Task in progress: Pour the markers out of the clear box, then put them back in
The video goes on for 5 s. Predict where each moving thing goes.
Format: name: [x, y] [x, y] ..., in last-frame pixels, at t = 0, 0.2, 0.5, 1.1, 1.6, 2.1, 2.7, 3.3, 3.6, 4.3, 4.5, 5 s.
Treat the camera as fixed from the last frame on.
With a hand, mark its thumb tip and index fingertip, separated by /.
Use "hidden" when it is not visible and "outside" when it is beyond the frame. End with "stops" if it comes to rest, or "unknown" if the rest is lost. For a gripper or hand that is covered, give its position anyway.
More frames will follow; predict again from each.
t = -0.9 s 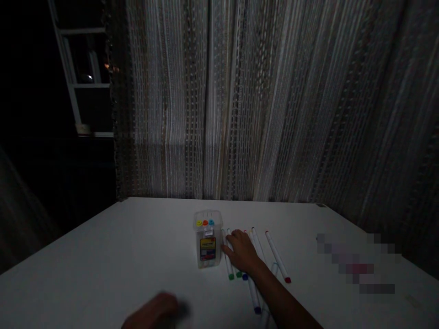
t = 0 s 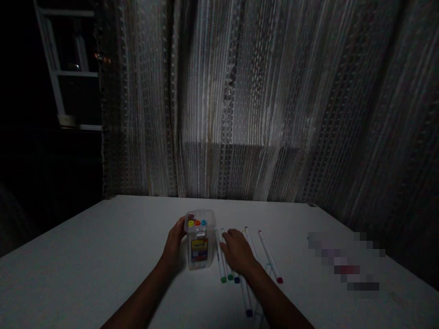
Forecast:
light green capped marker: [220, 257] [220, 257] [220, 257] [223, 258] [231, 224] [197, 198] [192, 215] hidden hidden [200, 231] stops
left hand: [181, 219]/[193, 217] [190, 228]/[195, 216] [202, 239]/[197, 220] [201, 238]/[198, 221] [200, 238]/[197, 220] [200, 239]/[198, 221] [199, 240]/[198, 221] [198, 239]/[198, 221] [199, 239]/[198, 220] [199, 240]/[198, 223] [200, 240]/[199, 222] [203, 240]/[200, 231]
right hand: [222, 243]/[222, 238] [224, 245]/[224, 239] [222, 245]/[221, 237] [222, 255]/[220, 239] [227, 216]/[229, 203] [195, 186]/[200, 189] [187, 218]/[185, 214] [186, 214]/[183, 212] [188, 217]/[186, 213] [225, 223]/[221, 228] [222, 237]/[220, 238] [220, 252]/[222, 243]

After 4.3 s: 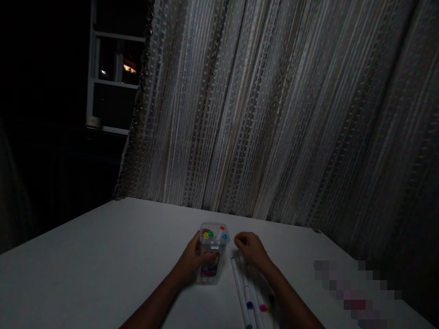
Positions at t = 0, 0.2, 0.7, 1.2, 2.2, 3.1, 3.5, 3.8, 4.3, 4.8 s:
left hand: [216, 253]/[213, 236] [217, 254]/[213, 235] [217, 254]/[211, 244] [218, 255]/[213, 244] [217, 255]/[212, 239] [217, 254]/[212, 242] [217, 255]/[213, 240] [216, 254]/[211, 240] [217, 257]/[212, 242] [217, 256]/[211, 243]
right hand: [237, 239]/[232, 244] [232, 253]/[229, 254] [228, 269]/[229, 259] stops

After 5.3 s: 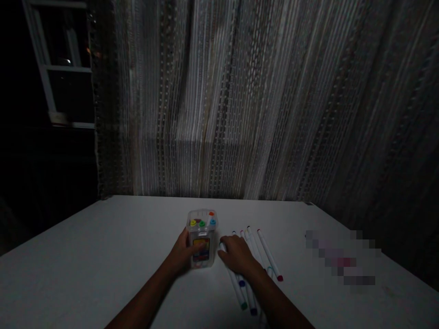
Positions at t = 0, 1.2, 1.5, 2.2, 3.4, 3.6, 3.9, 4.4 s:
clear plastic marker box: [202, 239] [202, 239] [201, 239] [198, 239] [203, 239] [202, 238] [199, 234] [194, 231]
yellow capped marker: hidden hidden hidden hidden [249, 256] [249, 256] [256, 262] hidden
light blue capped marker: hidden hidden hidden hidden [259, 253] [254, 244] [247, 233] [239, 232]
left hand: [205, 242]/[200, 229] [205, 244]/[200, 227] [205, 243]/[200, 229] [203, 242]/[197, 231] [208, 243]/[203, 228] [207, 241]/[201, 225] [203, 236]/[196, 221] [200, 240]/[198, 224]
right hand: [219, 250]/[220, 243] [218, 250]/[219, 242] [219, 250]/[219, 242] [219, 252]/[219, 243] [256, 242]/[252, 232] unknown

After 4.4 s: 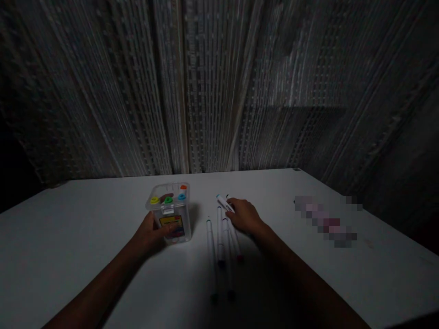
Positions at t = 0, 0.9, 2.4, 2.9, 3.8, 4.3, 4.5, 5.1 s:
light blue capped marker: [227, 206] [224, 206] [218, 203] stops
left hand: [177, 223]/[177, 203] [171, 225]/[169, 196] [166, 211]/[167, 190] [164, 210]/[168, 186] [163, 210]/[170, 188] stops
right hand: [228, 211]/[227, 205] [225, 214]/[223, 207] [221, 214]/[218, 209] [219, 214]/[216, 208] [216, 215]/[215, 209] [211, 221]/[211, 212] stops

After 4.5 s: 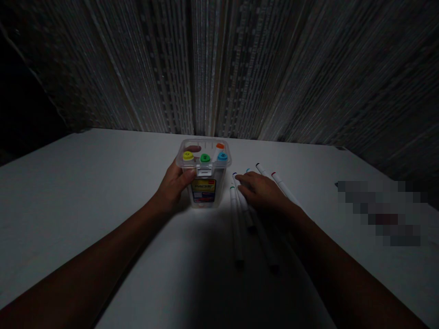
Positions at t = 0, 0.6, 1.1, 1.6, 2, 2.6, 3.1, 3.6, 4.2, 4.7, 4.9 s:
dark blue capped marker: [243, 203] [242, 207] [244, 215] [246, 218] [245, 219] [245, 221] [245, 224] [243, 225] stops
purple capped marker: [263, 232] [264, 235] [267, 239] [270, 245] [270, 245] [270, 245] [270, 245] [270, 245] [268, 245] [269, 247] [264, 240]
pink capped marker: hidden hidden hidden [260, 220] [261, 221] [263, 224] hidden hidden [267, 227] stops
light blue capped marker: [250, 172] [250, 172] [250, 172] [250, 172] [250, 172] [250, 172] [250, 172] [250, 172] [251, 177] stops
right hand: [240, 186]/[234, 178] [241, 188]/[235, 181] [241, 189]/[236, 185] [239, 195]/[233, 184] [238, 195]/[233, 184] [234, 199]/[232, 187] [240, 191]/[235, 186] [240, 192]/[237, 187] [247, 191]/[242, 190] [244, 202]/[250, 202] [246, 190]/[250, 194]

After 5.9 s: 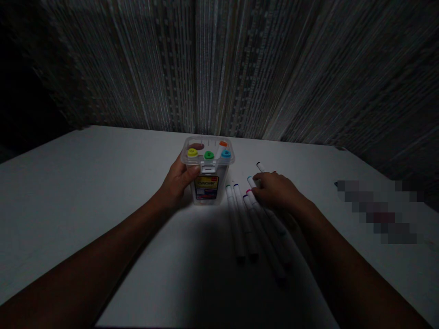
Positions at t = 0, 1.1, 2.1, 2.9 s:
yellow capped marker: [276, 208] [268, 203] stops
black capped marker: [262, 168] [263, 178] [262, 190] [262, 190]
red capped marker: hidden hidden [280, 198] [293, 58]
right hand: [253, 189]/[254, 183] [269, 183]/[265, 178] [264, 181]/[261, 177] [293, 50]/[319, 9]

